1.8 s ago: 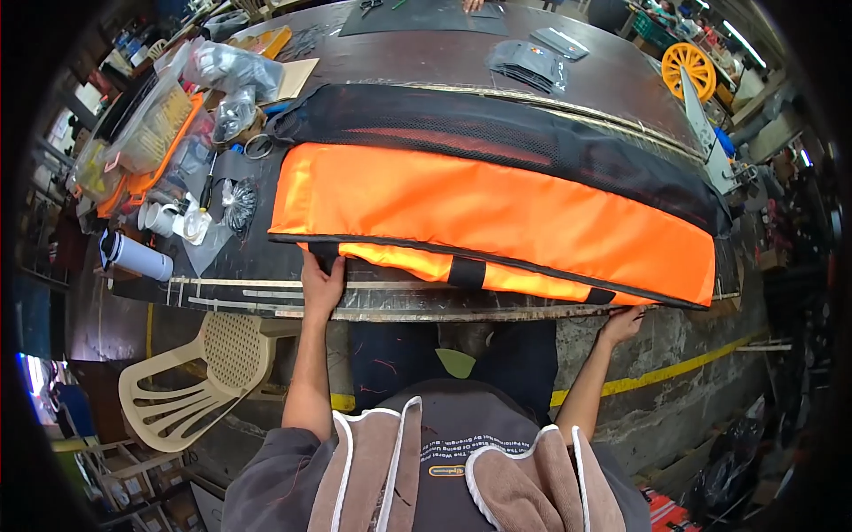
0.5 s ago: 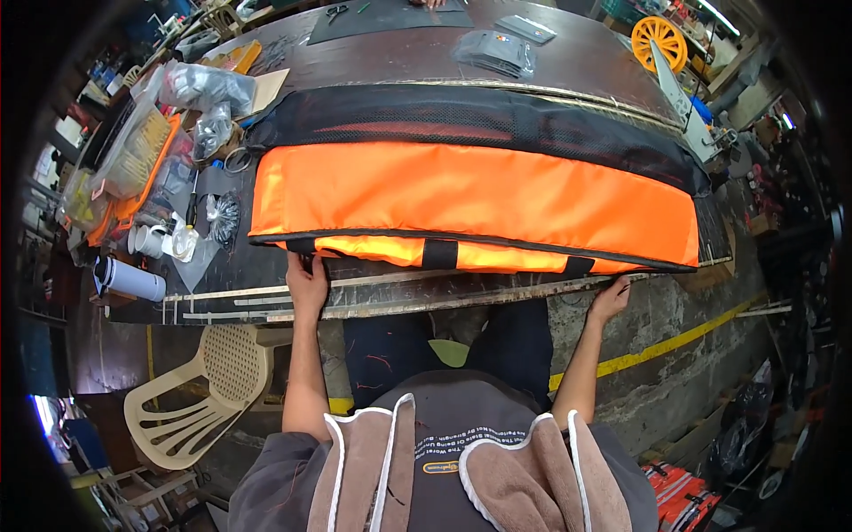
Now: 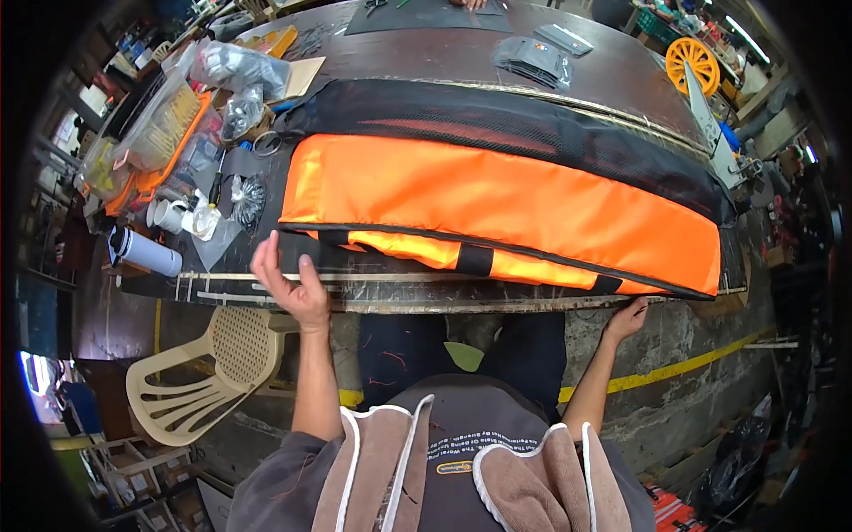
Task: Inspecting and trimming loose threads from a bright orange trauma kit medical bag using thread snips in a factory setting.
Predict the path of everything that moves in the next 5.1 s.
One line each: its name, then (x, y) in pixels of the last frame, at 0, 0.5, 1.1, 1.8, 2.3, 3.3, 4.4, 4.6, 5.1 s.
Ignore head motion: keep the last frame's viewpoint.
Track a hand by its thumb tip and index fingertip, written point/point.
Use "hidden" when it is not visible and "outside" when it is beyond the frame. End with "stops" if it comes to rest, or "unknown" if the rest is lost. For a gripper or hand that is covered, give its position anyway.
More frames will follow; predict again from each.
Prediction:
orange trauma kit bag: (503, 186) (507, 189) (508, 190) (504, 188) (506, 189) (494, 187) (497, 186) (499, 186) (518, 162)
black thread snips: hidden hidden (629, 309) (693, 317) (532, 284) hidden (691, 327) (693, 313) (697, 280)
left hand: (305, 257)/(278, 233) (323, 242)/(324, 230) (330, 227)/(332, 220) (339, 235)/(320, 229) (329, 228)/(320, 227) (323, 239)/(316, 234) (313, 260)/(301, 242) (327, 244)/(319, 231) (293, 201)/(288, 187)
right hand: (643, 294)/(632, 292) (643, 294)/(639, 289) (650, 296)/(641, 292) (702, 322)/(711, 307) (501, 285)/(535, 246) (355, 247)/(360, 238) (700, 313)/(698, 293) (672, 294)/(665, 285) (703, 282)/(694, 265)

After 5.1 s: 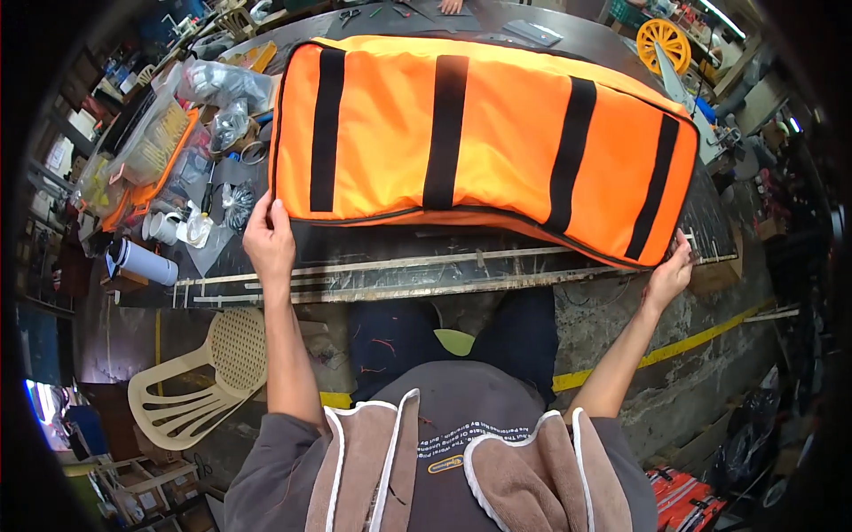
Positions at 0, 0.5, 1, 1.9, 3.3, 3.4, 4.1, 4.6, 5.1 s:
orange trauma kit bag: (482, 144) (489, 129) (457, 160) (448, 163) (436, 172) stops
black thread snips: (679, 242) (636, 215) (576, 184) (542, 214) (551, 227) (562, 234) (587, 256) (573, 253) (577, 255)
left hand: (278, 200)/(272, 188) (312, 168)/(309, 158) (267, 231)/(271, 219) (492, 197)/(484, 197) (485, 267)/(475, 270) (481, 280)/(465, 288) (319, 280)/(317, 287) (310, 282)/(310, 289) (312, 278)/(311, 279)
right hand: (684, 242)/(674, 228) (666, 218)/(652, 232) (556, 167)/(545, 191) (524, 194)/(513, 211) (533, 217)/(549, 206) (542, 222)/(559, 216) (586, 246)/(585, 256) (572, 246)/(575, 250) (575, 243)/(578, 255)

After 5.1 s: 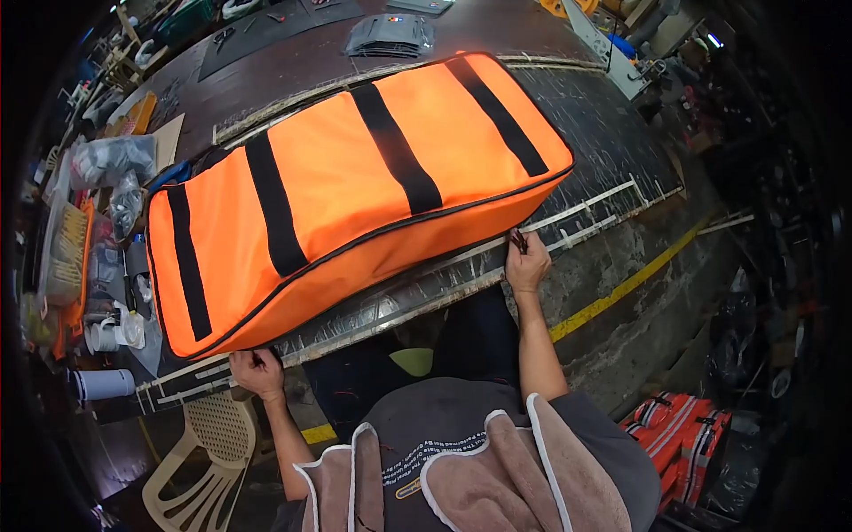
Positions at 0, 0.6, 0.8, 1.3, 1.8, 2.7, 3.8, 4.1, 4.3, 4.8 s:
orange trauma kit bag: (353, 197) (363, 193) (357, 190) (362, 190) stops
black thread snips: (518, 241) (561, 187) (553, 182) (546, 184) (563, 205) (566, 203) (559, 197) (557, 204) (557, 205) (548, 204)
left hand: (253, 345)/(253, 346) (446, 279)/(446, 272) (508, 181)/(518, 175) (504, 179)/(503, 173) (500, 159)/(501, 158) (505, 149)/(497, 161) (508, 181)/(507, 176) stops
right hand: (513, 229)/(518, 240) (545, 169)/(539, 197) (535, 173)/(527, 192) (529, 175)/(525, 197) (549, 197)/(562, 188) (548, 190)/(557, 191) (544, 183)/(560, 185) (549, 203)/(561, 196) (551, 201)/(558, 197) (540, 198)/(548, 194)

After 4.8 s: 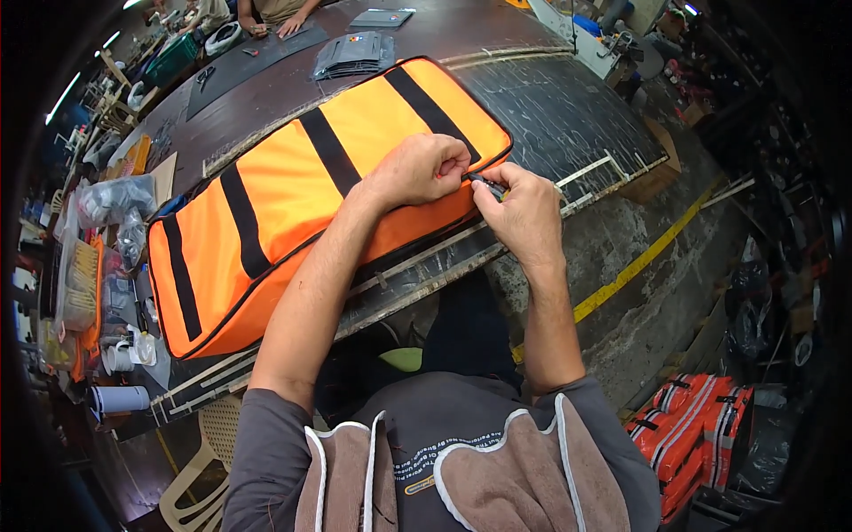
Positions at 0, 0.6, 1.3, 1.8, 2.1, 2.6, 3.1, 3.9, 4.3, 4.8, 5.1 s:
black thread snips: (490, 186) (506, 195) (452, 180) (452, 177) (454, 179) hidden hidden (534, 171) (536, 185) (532, 165) (536, 166)
left hand: (455, 172)/(454, 167) (435, 154)/(435, 151) (421, 205)/(413, 200) (426, 208)/(420, 203) (419, 212)/(414, 207) (425, 211)/(419, 211) (426, 210)/(420, 212) (375, 274)/(374, 290) (228, 362)/(214, 356) (196, 342)/(195, 321) (199, 348)/(171, 344)
right hand: (479, 182)/(490, 177) (481, 185)/(496, 181) (451, 181)/(453, 172) (449, 178)/(454, 174) (447, 186)/(454, 170) (459, 194)/(459, 179) (451, 199)/(447, 185) (510, 167)/(508, 152) (519, 176)/(509, 165) (519, 157)/(510, 147) (522, 157)/(514, 147)

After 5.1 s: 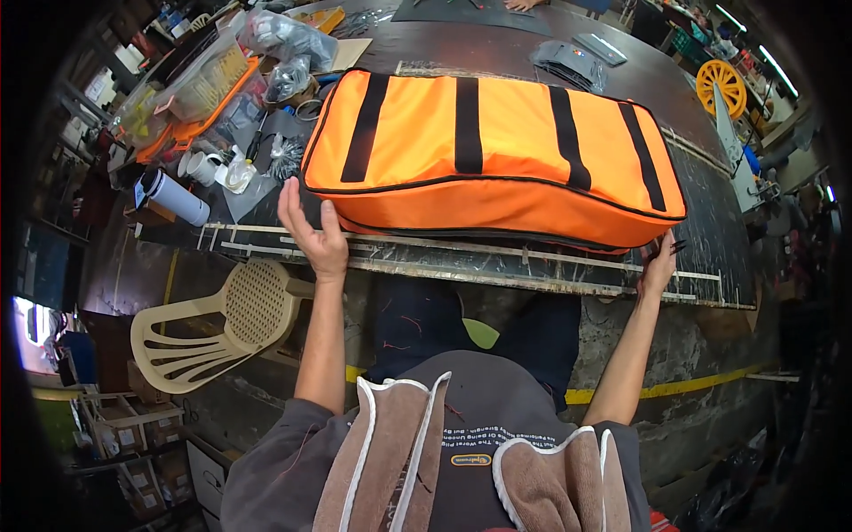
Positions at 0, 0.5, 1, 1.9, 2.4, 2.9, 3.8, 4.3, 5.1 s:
orange trauma kit bag: (497, 157) (494, 159) (505, 162) (491, 153) (498, 148) (498, 152) (561, 158) (562, 156) (576, 180)
black thread snips: (674, 247) (676, 257) (678, 251) (561, 246) (630, 192) (588, 197) (698, 87) (647, 99) (701, 322)
left hand: (326, 201)/(299, 178) (400, 239)/(393, 206) (376, 220)/(352, 190) (345, 146)/(344, 103) (352, 159)/(311, 145) (378, 206)/(327, 192) (433, 230)/(445, 220) (657, 250)/(630, 213) (671, 275)/(650, 269)
right hand: (669, 234)/(665, 223) (674, 242)/(666, 229) (674, 236)/(666, 224) (531, 225)/(527, 228) (606, 182)/(629, 163) (569, 189)/(596, 181) (673, 89)/(673, 109) (629, 105)/(650, 122) (682, 297)/(682, 298)

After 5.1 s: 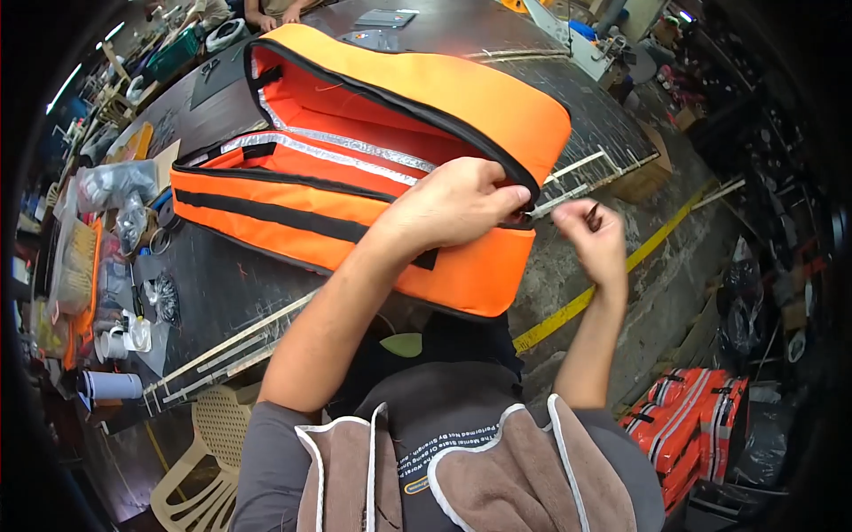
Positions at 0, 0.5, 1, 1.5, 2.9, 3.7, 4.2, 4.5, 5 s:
orange trauma kit bag: (379, 170) (382, 184) (374, 195) (332, 223) (342, 166) (355, 151) stops
black thread snips: (592, 217) (544, 218) hidden hidden hidden (414, 229) (392, 252) (390, 235) (388, 246)
left hand: (519, 200)/(499, 205) (527, 191)/(521, 209) outside/(421, 47) (508, 65)/(486, 85) (169, 74)/(168, 56) (350, 230)/(357, 231) (365, 226)/(367, 233) (358, 233)/(356, 229) (364, 245)/(363, 245)
right hand: (556, 206)/(557, 207) (508, 229)/(519, 233) (513, 200)/(513, 213) (380, 344)/(411, 327) (484, 192)/(483, 196) (394, 225)/(399, 216) (372, 245)/(374, 238) (382, 242)/(389, 222) (378, 247)/(385, 238)

